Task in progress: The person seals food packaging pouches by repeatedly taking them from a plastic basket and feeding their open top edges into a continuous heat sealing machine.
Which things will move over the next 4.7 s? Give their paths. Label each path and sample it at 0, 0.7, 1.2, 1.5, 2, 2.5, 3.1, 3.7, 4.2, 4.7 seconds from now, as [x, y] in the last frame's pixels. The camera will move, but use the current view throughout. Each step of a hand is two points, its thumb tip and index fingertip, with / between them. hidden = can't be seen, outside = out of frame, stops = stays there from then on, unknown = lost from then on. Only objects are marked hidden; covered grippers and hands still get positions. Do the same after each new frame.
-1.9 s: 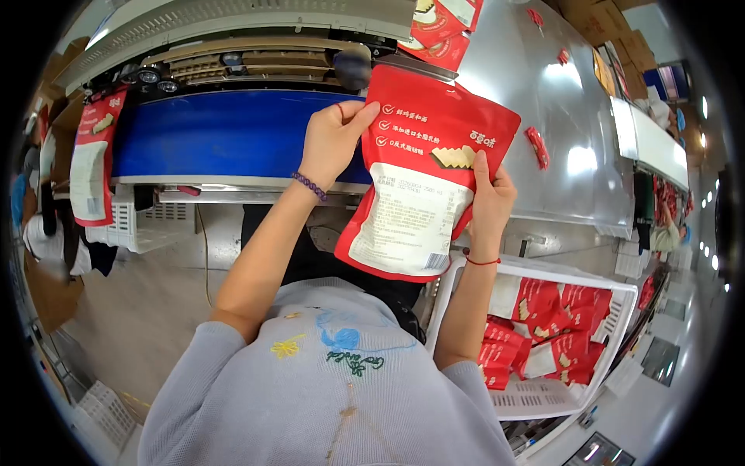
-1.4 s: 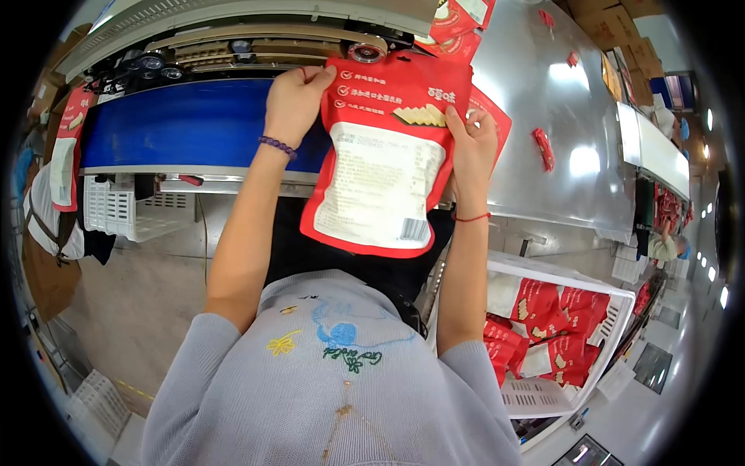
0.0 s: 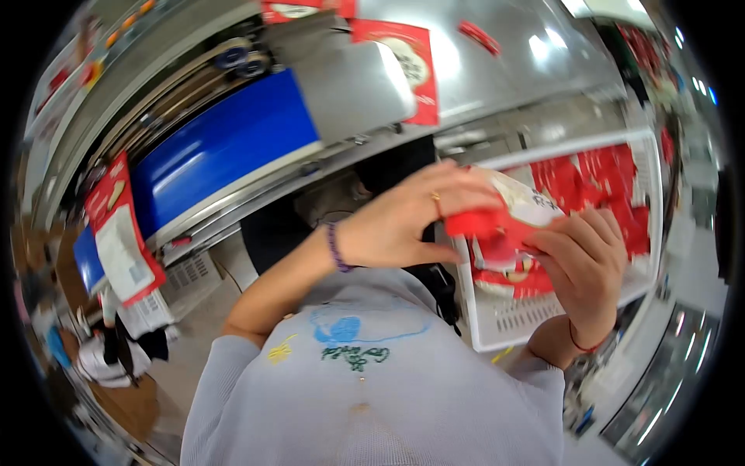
red snack pouch: [506, 216] [282, 114] [250, 108] [235, 140] [272, 172] [272, 172] [272, 172] [272, 172] hidden hidden
red snack pouch: hidden hidden hidden hidden [515, 248] [517, 246] [401, 232] [326, 104] [297, 106] [266, 116]
left hand: [459, 253]/[497, 206] [270, 87]/[276, 90] [230, 75]/[236, 83] [169, 142]/[176, 137] [361, 153]/[375, 150] [406, 201]/[417, 197] [426, 215]/[439, 186] [278, 76]/[280, 82] [235, 79]/[245, 85] [269, 152]/[273, 138]
right hand: [539, 253]/[545, 238] [399, 63]/[391, 68] [341, 29]/[364, 37] [292, 50]/[311, 55] [554, 208]/[566, 200] [552, 230]/[559, 224] [473, 231]/[491, 209] [388, 63]/[388, 65] [350, 36]/[371, 42] [493, 109]/[488, 114]

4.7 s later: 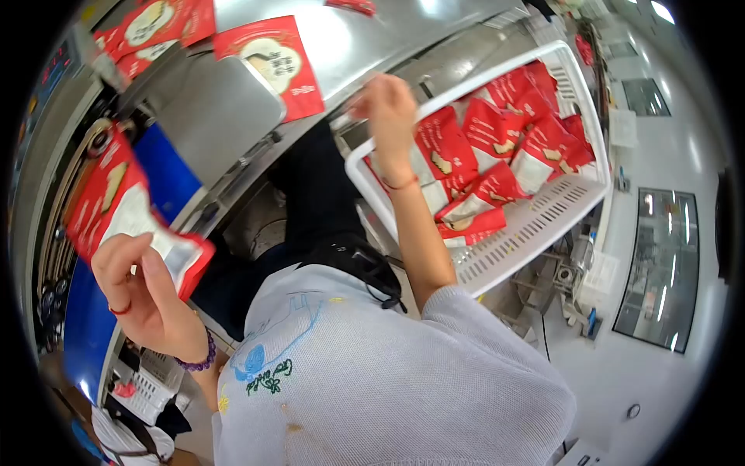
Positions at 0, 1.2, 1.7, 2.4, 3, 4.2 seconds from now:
red snack pouch: [436, 157] [214, 139] [174, 159] [143, 224] stops
red snack pouch: [539, 155] [539, 155] [539, 155] [539, 155] [545, 155] [201, 138]
left hand: [145, 249]/[141, 234] [146, 138]/[153, 134] [111, 150]/[124, 155] [226, 182]/[240, 189] [254, 184]/[264, 193] [137, 130]/[152, 132]
right hand: [373, 78]/[370, 85] [258, 60]/[261, 62] [191, 58]/[205, 56] [460, 95]/[467, 89] [565, 138]/[571, 136] [245, 64]/[248, 59]

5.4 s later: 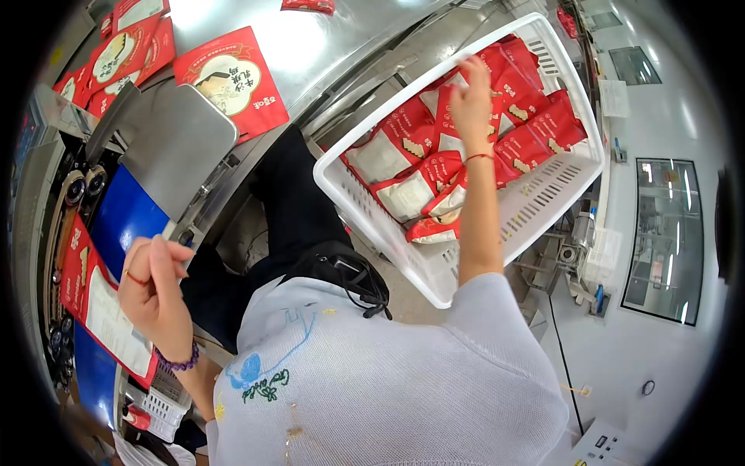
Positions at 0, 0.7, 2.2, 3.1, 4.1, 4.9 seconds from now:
red snack pouch: [460, 122] [365, 172] [116, 252] [96, 330] [96, 330] hidden
red snack pouch: [452, 196] [452, 196] hidden [463, 185] [111, 270] [116, 236]
left hand: [154, 237]/[177, 253] [292, 296]/[208, 199] [75, 273]/[81, 264] [201, 227]/[202, 212] [122, 239]/[125, 223] [84, 221]/[99, 219]
right hand: [462, 81]/[463, 58] [480, 154]/[482, 151] [120, 147]/[132, 141] [485, 162]/[492, 159] [212, 155]/[213, 146] [135, 115]/[149, 106]

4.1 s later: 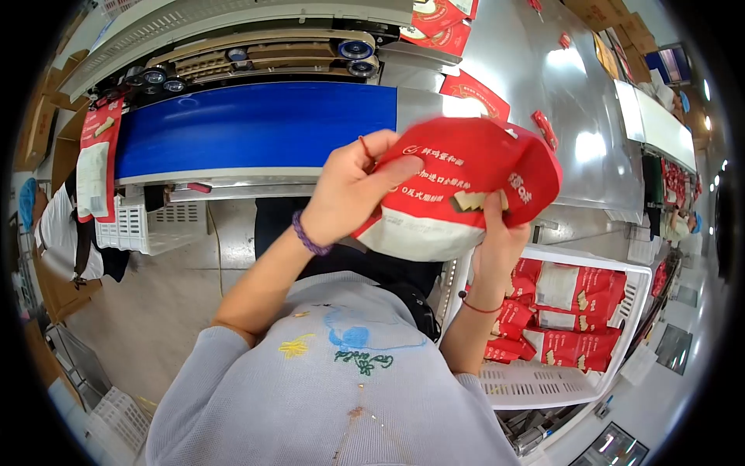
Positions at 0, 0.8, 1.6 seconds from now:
red snack pouch: [454, 189] [384, 136] [396, 224]
left hand: [417, 157]/[422, 150] [321, 68]/[324, 83] [464, 238]/[468, 239]
right hand: [490, 191]/[491, 185] [447, 81]/[455, 89] [508, 346]/[513, 339]

